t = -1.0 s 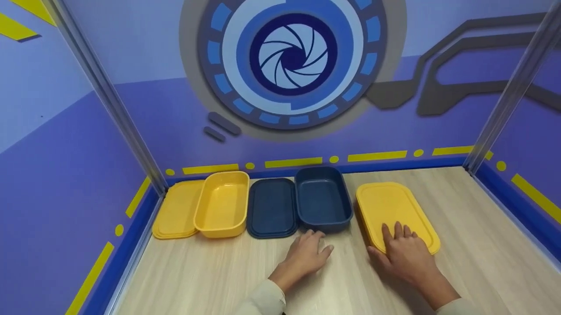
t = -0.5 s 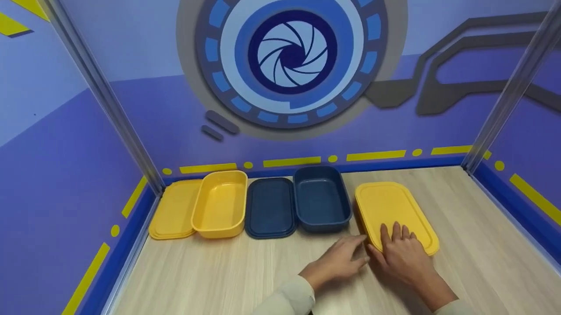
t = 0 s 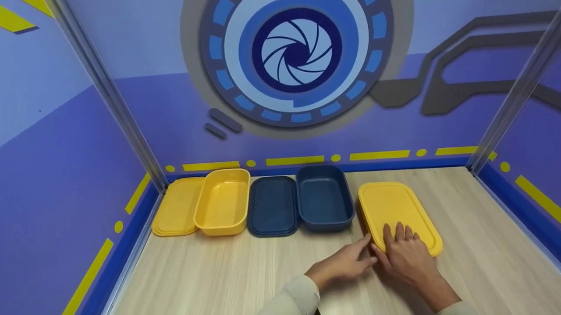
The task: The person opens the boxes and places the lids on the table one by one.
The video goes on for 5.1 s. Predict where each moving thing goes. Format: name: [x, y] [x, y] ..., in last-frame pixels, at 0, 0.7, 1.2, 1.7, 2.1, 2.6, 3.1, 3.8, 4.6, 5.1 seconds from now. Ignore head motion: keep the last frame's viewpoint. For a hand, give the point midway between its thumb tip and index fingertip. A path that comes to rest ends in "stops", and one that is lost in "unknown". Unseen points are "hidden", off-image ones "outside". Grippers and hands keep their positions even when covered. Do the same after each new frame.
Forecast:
yellow plastic lid: [400, 217] [399, 216] [396, 214] [396, 214] [396, 214] [398, 204] [400, 198] [401, 199] [401, 199] [408, 192]
yellow plastic box: [393, 225] [393, 225] [390, 222] [390, 222] [390, 222] [380, 223] [385, 222] [385, 223] [386, 222] [391, 222]
left hand: [376, 246] [375, 237] [372, 232] stops
right hand: [382, 239] [382, 234] [376, 230] [375, 231] [376, 229] [385, 219] [396, 216] [402, 222] [403, 221] [419, 212]

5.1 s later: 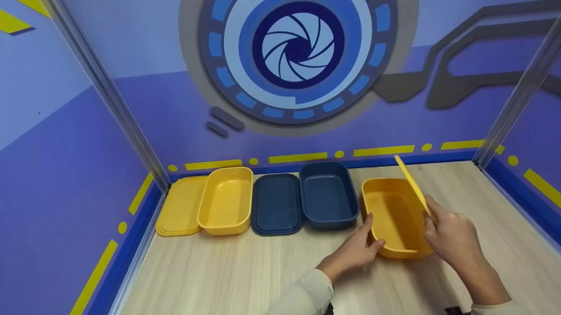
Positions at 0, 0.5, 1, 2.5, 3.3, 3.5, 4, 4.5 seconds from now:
yellow plastic lid: [415, 188] [451, 200] [459, 214] [453, 223] [456, 224] [455, 225] [446, 211] [435, 196]
yellow plastic box: [397, 219] [399, 218] [399, 218] [398, 218] [397, 217] [395, 216] [392, 208] [389, 202]
right hand: [426, 209] [476, 205] [498, 221] [481, 238] [481, 260] [476, 264] [460, 248] [445, 229]

